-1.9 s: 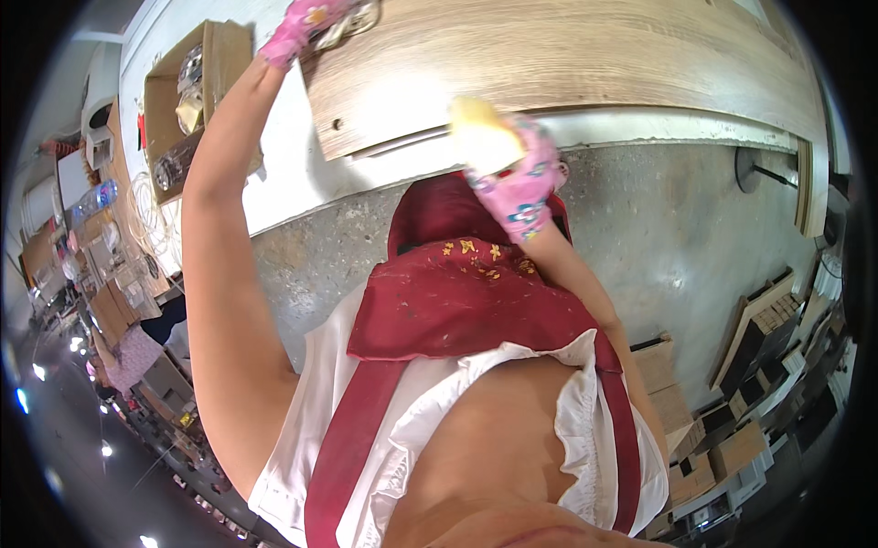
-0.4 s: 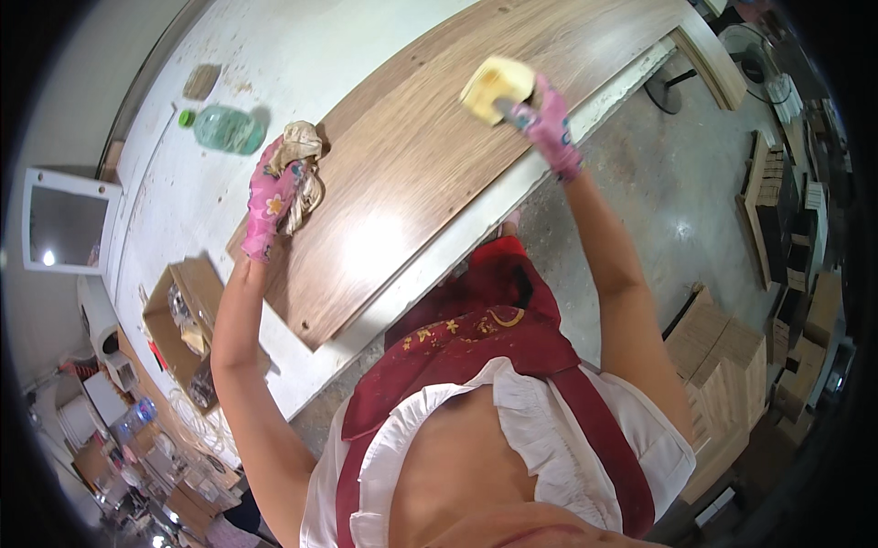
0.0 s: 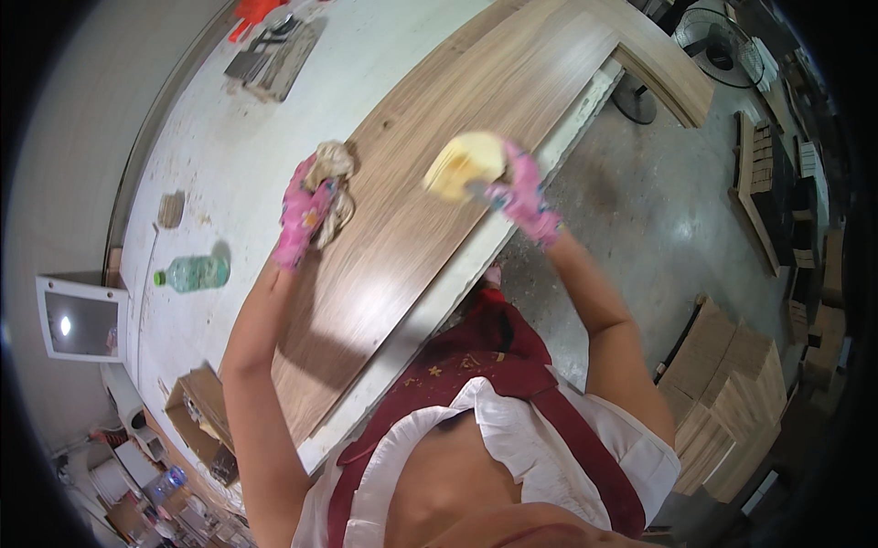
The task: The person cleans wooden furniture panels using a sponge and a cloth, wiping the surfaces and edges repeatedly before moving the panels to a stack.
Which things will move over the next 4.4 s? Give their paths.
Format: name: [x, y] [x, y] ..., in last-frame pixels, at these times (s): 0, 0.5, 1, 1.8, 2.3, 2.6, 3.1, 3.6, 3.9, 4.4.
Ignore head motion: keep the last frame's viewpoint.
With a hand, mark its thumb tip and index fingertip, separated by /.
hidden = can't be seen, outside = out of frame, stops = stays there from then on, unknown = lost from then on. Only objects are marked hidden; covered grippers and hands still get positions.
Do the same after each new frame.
yellow sponge: [464, 164] [501, 122] [504, 134] [548, 86] [494, 91] [481, 98] [483, 97] [396, 126] [270, 247] [202, 353]
beige cloth rag: [331, 185] [474, 33] [609, 47] [412, 297] [261, 395] [263, 282] [239, 339] [386, 272] [374, 326] [386, 343]
left hand: [330, 179]/[324, 155] [472, 24]/[462, 11] [613, 48]/[621, 42] [435, 332]/[425, 264] [258, 394]/[236, 381] [264, 277]/[262, 265] [238, 329]/[229, 319] [398, 280]/[387, 242] [400, 342]/[380, 306] [394, 353]/[374, 315]
right hand: [463, 185]/[473, 139] [509, 145]/[509, 101] [519, 160]/[509, 112] [559, 102]/[541, 77] [506, 98]/[497, 75] [492, 105]/[482, 86] [494, 103]/[481, 85] [398, 130]/[392, 110] [270, 260]/[263, 223] [211, 359]/[210, 339]

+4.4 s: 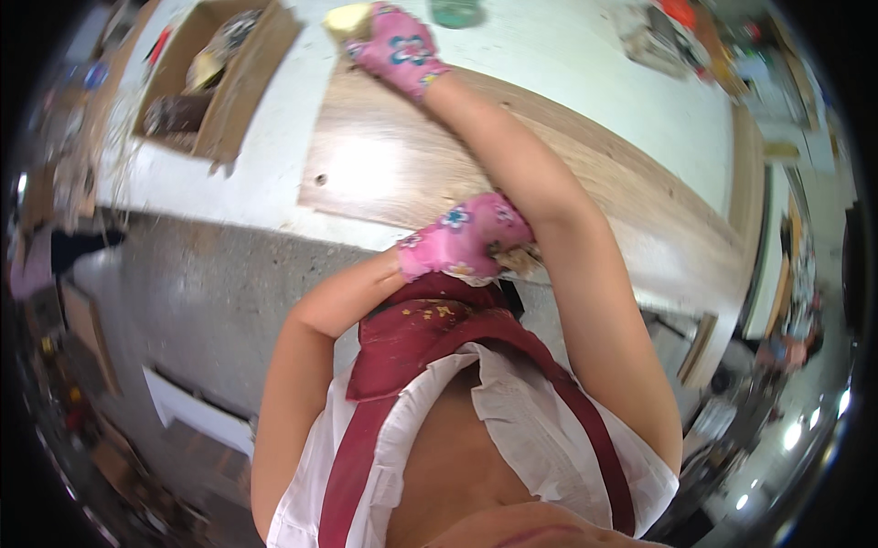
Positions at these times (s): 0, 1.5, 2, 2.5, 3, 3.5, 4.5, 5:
yellow sponge: [348, 23] [748, 238] [741, 277] [746, 274] [740, 275] [753, 278] [582, 115] [486, 63]
beige cloth rag: [510, 255] [440, 188] [457, 88] [713, 221] [731, 238] [547, 107] [285, 196] [250, 191]
long wood-grain panel: [528, 171] [528, 171] [528, 171] [528, 171] [528, 171] [528, 171] [494, 204] [494, 184]
left hand: [499, 264]/[541, 234] [443, 204]/[434, 160] [470, 81]/[466, 73] [724, 219]/[721, 212] [732, 245]/[728, 237] [562, 106]/[565, 92] [283, 199]/[276, 193] [264, 186]/[261, 173]
right hand: [348, 39]/[369, 29] [744, 238]/[748, 244] [739, 284]/[740, 280] [744, 279]/[744, 277] [734, 280]/[734, 280] [750, 275]/[748, 274] [582, 121]/[601, 112] [494, 92]/[497, 82]

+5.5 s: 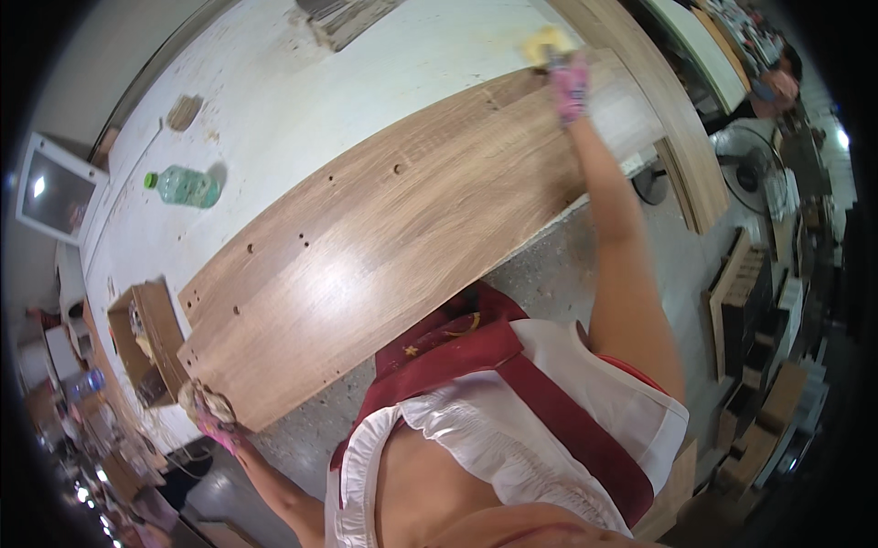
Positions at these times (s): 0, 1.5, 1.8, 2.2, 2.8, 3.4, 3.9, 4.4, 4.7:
yellow sponge: [547, 47] [745, 119] [739, 130] [732, 143] [248, 245] [212, 406] [167, 295] [213, 237] [219, 222]
beige cloth rag: [203, 401] [130, 403] [164, 422] [217, 447] [318, 274] [365, 282] [348, 308] [352, 311] [365, 314]
long wood-grain panel: [412, 247] [433, 234] [438, 284] [390, 223] stops
left hand: [206, 398]/[198, 387] [140, 404]/[132, 401] [181, 429]/[172, 427] [209, 446]/[201, 443] [332, 286]/[306, 250] [370, 303]/[361, 263] [361, 325]/[357, 303] [356, 339]/[360, 304] [359, 338]/[368, 303]
right hand: [541, 59]/[554, 57] [753, 125]/[743, 107] [746, 143]/[736, 132] [739, 143]/[729, 140] [248, 253]/[243, 216] [223, 406]/[207, 387] [161, 297]/[163, 281] [219, 253]/[221, 227] [231, 244]/[238, 220]

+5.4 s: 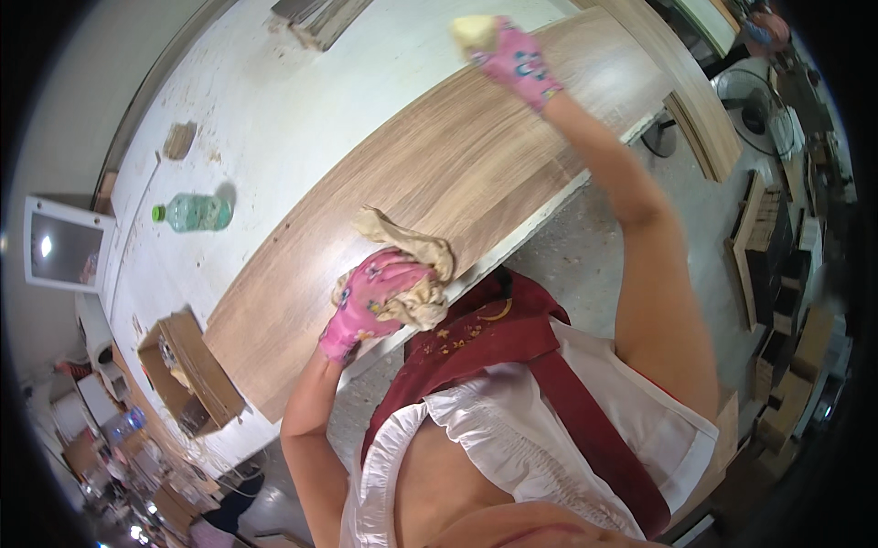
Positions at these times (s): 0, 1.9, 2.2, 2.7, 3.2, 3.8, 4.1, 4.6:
yellow sponge: [473, 36] [691, 94] [676, 89] [565, 187] [682, 98] [537, 224] [630, 147] [415, 337]
beige cloth rag: [412, 271] [465, 122] [456, 112] [466, 107] [455, 110] [438, 105] [364, 145] [334, 171]
long wood-grain panel: [418, 205] [462, 148] [454, 145] [452, 139] [443, 141] [415, 175] [399, 202] [390, 213]
left hand: [409, 319]/[423, 264] [469, 134]/[463, 111] [461, 123]/[455, 100] [473, 114]/[474, 100] [460, 118]/[456, 95] [439, 108]/[435, 91] [358, 158]/[340, 126] [331, 188]/[312, 159]
right hand: [465, 49]/[488, 36] [688, 93]/[699, 101] [672, 92]/[687, 99] [564, 212]/[571, 170] [693, 94]/[700, 93] [531, 246]/[543, 205] [610, 164]/[636, 155] [418, 352]/[424, 317]

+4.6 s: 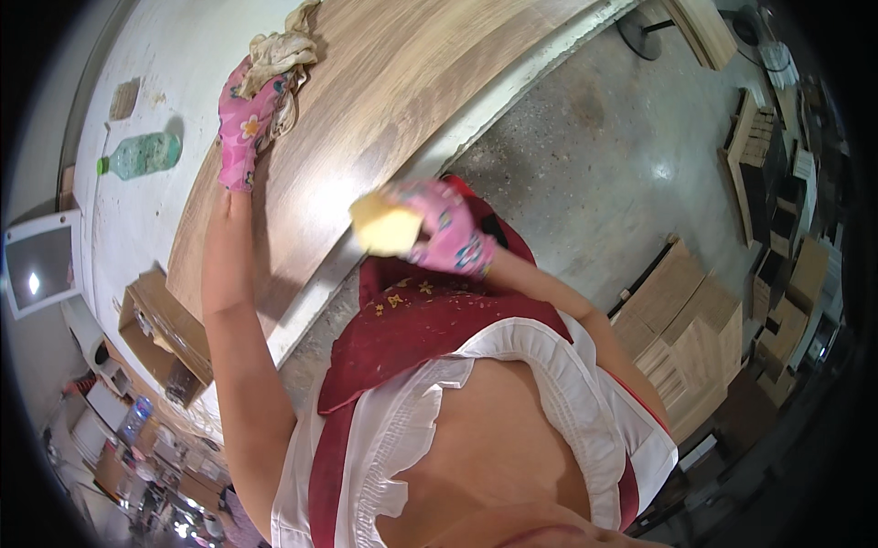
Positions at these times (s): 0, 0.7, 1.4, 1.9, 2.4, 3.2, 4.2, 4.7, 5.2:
yellow sponge: [384, 223] [497, 79] [389, 181] [260, 375] [349, 229] [529, 40] [624, 171] [652, 142] [650, 111]
beige cloth rag: [280, 62] [197, 177] [175, 231] [209, 237] [180, 219] [275, 244] outside outside [584, 12]
long wood-grain panel: [357, 116] [336, 133] [370, 99] [409, 82] [349, 122] [342, 85] [368, 102] stops
left hand: [277, 79]/[255, 57] [197, 203]/[176, 192] [178, 244]/[162, 229] [194, 227]/[179, 208] [182, 237]/[162, 225] [310, 292]/[293, 250] outside outside [546, 3]/outside
right hand: [390, 243]/[391, 196] [485, 112]/[513, 85] [385, 203]/[411, 172] [280, 376]/[254, 366] [340, 249]/[360, 215] [515, 61]/[560, 32] [624, 170]/[625, 176] [651, 144]/[655, 148] [646, 117]/[663, 111]

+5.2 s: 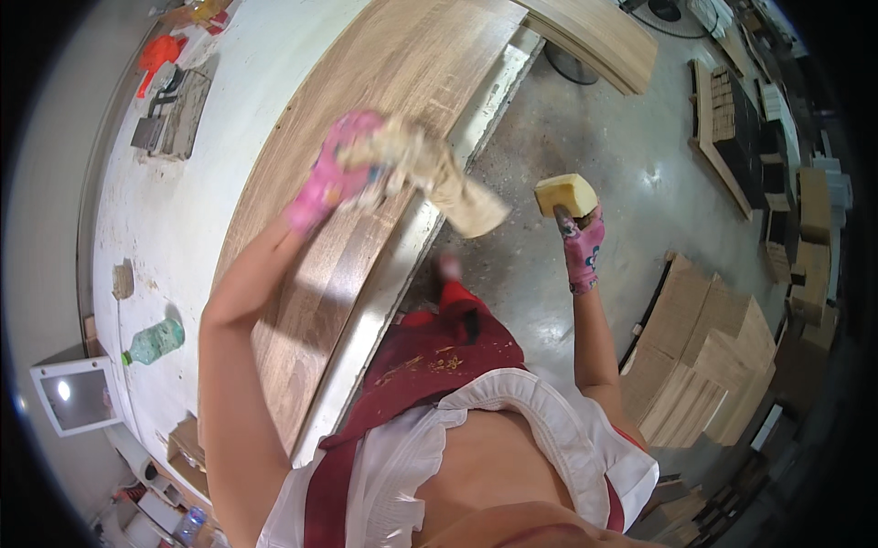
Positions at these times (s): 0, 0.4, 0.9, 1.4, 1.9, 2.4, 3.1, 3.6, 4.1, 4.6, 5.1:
yellow sponge: [565, 196] [568, 214] [584, 239] [447, 135] [359, 133] [348, 137] [355, 133] [354, 138] [356, 141] [391, 166] [406, 144]
beige cloth rag: [425, 167] [471, 124] [520, 47] [388, 253] [294, 430] [268, 454] [219, 435] [288, 283] [248, 337] [364, 78] [515, 44]
left hand: [381, 185]/[392, 142] [472, 111]/[485, 64] [520, 36]/[513, 11] [372, 278]/[376, 222] [281, 433]/[258, 419] [249, 454]/[228, 451] [201, 438]/[187, 435] [293, 298]/[275, 275] [228, 329]/[218, 309] [332, 69]/[327, 48] [495, 56]/[514, 37]
right hand: [560, 207]/[581, 187] [566, 221]/[578, 211] [584, 244]/[594, 237] [452, 154]/[463, 122] [361, 147]/[367, 114] [344, 149]/[351, 118] [349, 147]/[362, 113] [351, 151]/[356, 118] [360, 157]/[375, 122] [400, 196]/[386, 138] [431, 169]/[398, 116]

